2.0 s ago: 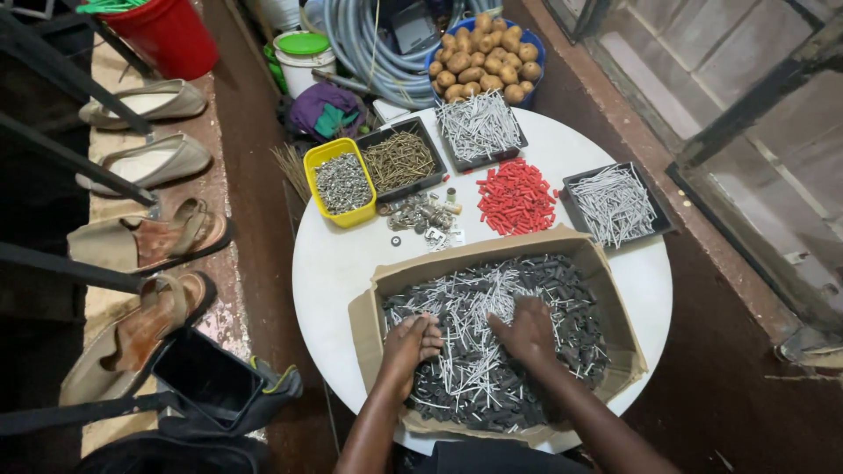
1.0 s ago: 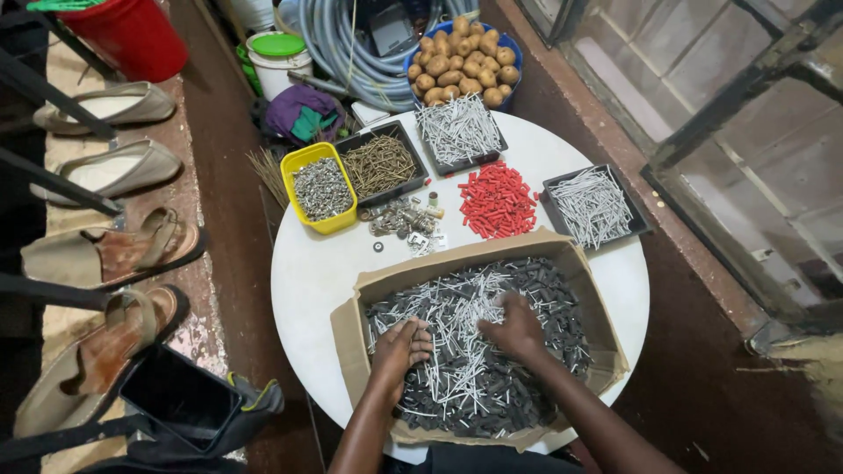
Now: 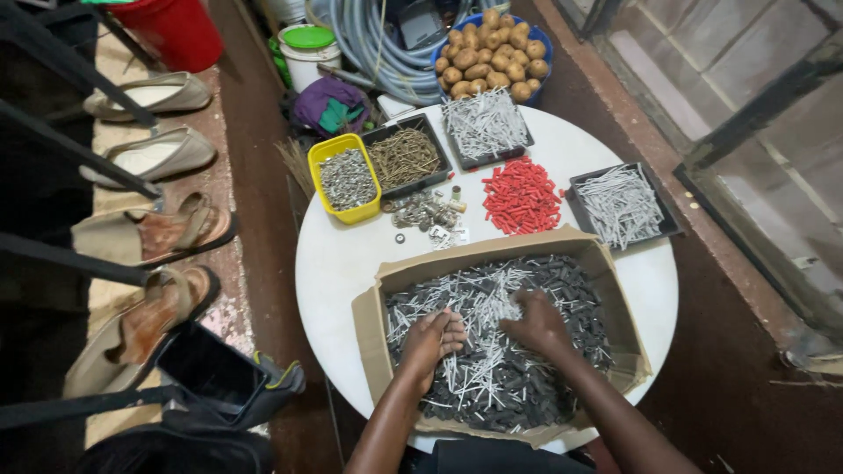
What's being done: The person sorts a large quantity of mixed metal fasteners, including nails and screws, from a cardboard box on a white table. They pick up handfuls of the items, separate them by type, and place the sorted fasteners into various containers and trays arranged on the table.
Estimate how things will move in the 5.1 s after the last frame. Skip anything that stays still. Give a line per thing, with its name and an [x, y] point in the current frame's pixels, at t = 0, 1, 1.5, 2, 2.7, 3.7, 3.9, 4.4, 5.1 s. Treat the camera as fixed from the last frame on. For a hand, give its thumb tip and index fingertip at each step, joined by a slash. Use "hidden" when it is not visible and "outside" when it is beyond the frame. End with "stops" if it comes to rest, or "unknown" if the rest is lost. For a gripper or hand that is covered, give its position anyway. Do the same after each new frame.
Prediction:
black tray of silver nails: [623, 207] [623, 207] [623, 207] [623, 207] [623, 207] [623, 207] [623, 207] [611, 203] [600, 212]
handful of silver nails: [508, 309] [510, 302] [516, 304] [544, 300] [628, 233] [638, 204] hidden hidden hidden
left hand: [448, 311]/[461, 319] [438, 317]/[452, 325] [431, 321]/[445, 328] [429, 328]/[444, 331] [558, 248]/[562, 237] [595, 172]/[602, 164] [575, 170]/[567, 166] [567, 179]/[565, 179] [570, 203]/[556, 201]
right hand: [499, 323]/[513, 303] [500, 317]/[516, 294] [505, 318]/[521, 295] [534, 308]/[548, 292] [631, 227]/[633, 227] [641, 216]/[641, 210] [651, 221]/[653, 211] [650, 207]/[645, 197] [642, 234]/[648, 234]

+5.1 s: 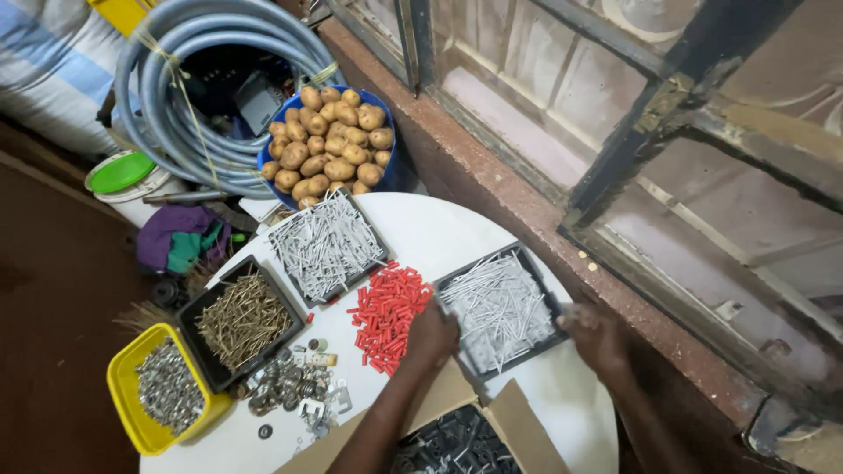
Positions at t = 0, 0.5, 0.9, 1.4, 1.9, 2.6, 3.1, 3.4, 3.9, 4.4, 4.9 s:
small bunch of silver nails: hidden hidden hidden hidden outside [422, 465] outside outside outside outside outside
left hand: [460, 315]/[447, 309] [444, 341]/[436, 325] outside outside outside outside outside outside outside outside outside
right hand: [555, 317]/[562, 314] [588, 335]/[594, 322] [536, 468]/[528, 442] outside outside [418, 473]/[418, 461] outside outside outside outside outside

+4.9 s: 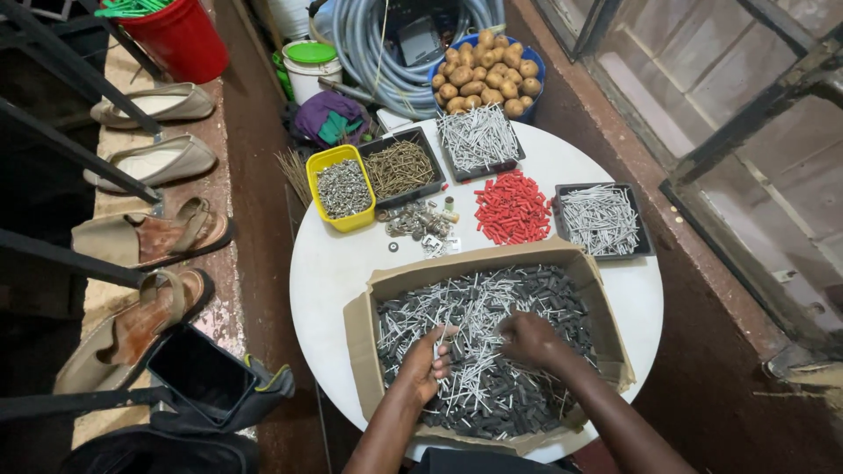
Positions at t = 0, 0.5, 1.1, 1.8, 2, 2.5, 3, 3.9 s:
small bunch of silver nails: [440, 344] [444, 346] [448, 351] [490, 327] [485, 335] [447, 340] stops
left hand: [444, 326]/[457, 328] [449, 327]/[462, 331] [452, 326]/[466, 331] [467, 294]/[504, 305] [478, 300]/[493, 313] [440, 309]/[449, 324] [437, 314]/[446, 327] [441, 317]/[449, 331]
right hand: [504, 348]/[497, 334] [500, 350]/[496, 336] [514, 338]/[504, 328] [499, 327]/[501, 315] [482, 354]/[479, 334] [507, 350]/[513, 323] [508, 374]/[513, 336] [521, 348]/[506, 342]

